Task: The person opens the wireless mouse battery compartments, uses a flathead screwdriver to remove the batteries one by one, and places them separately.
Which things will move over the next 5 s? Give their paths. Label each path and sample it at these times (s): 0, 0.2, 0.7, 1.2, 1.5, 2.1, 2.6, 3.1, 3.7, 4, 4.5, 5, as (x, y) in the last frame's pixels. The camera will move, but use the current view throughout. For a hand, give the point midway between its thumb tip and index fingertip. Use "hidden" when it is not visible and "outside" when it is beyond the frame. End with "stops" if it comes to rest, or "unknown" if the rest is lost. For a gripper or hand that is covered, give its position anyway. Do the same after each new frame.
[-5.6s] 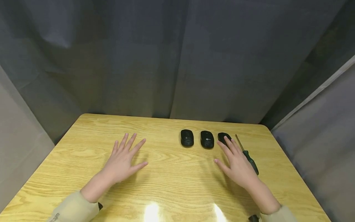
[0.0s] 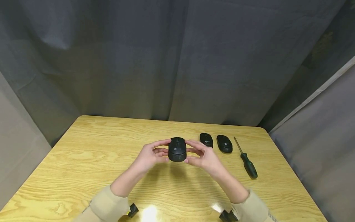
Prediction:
black wireless mouse: hidden (177, 152) (177, 153) (177, 152) (177, 156) (178, 158) (178, 159) (177, 159) (174, 160) (174, 163) stops

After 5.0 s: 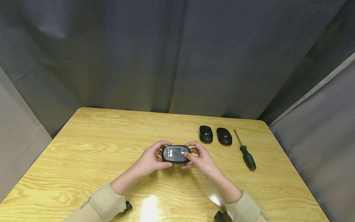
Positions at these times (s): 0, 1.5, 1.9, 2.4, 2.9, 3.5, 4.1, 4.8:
black wireless mouse: (176, 154) (174, 153) (170, 152) (162, 153) (158, 153) (154, 149) stops
black battery cover: hidden (184, 152) (182, 152) (188, 146) (181, 141) (175, 141) stops
left hand: (177, 153) (175, 152) (171, 152) (164, 152) (159, 152) (155, 149) stops
right hand: (189, 149) (186, 148) (188, 148) (194, 140) (189, 136) (182, 136) stops

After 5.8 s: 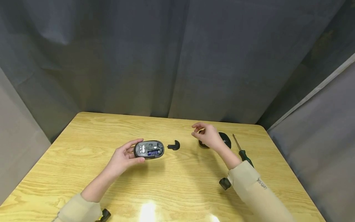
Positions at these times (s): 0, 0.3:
right hand: (197, 130) (205, 128)

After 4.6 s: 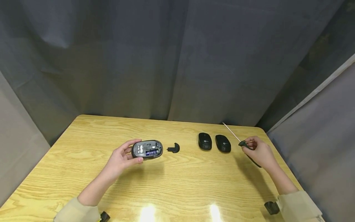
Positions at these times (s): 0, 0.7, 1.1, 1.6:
green-handled flathead screwdriver: (243, 144) (241, 138) (235, 133) (227, 133)
right hand: (247, 143) (244, 138) (240, 135) (233, 135)

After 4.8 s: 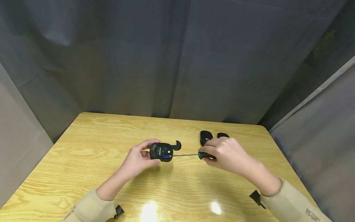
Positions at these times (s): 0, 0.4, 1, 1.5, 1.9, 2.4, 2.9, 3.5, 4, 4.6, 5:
green-handled flathead screwdriver: (201, 155) (205, 151) (204, 153) (200, 154) (201, 153) (209, 149) (223, 145) (238, 146) (245, 150) (247, 154) (247, 154)
right hand: (207, 153) (211, 150) (209, 153) (206, 154) (208, 153) (216, 149) (229, 145) (241, 145) (249, 148) (251, 152) (250, 152)

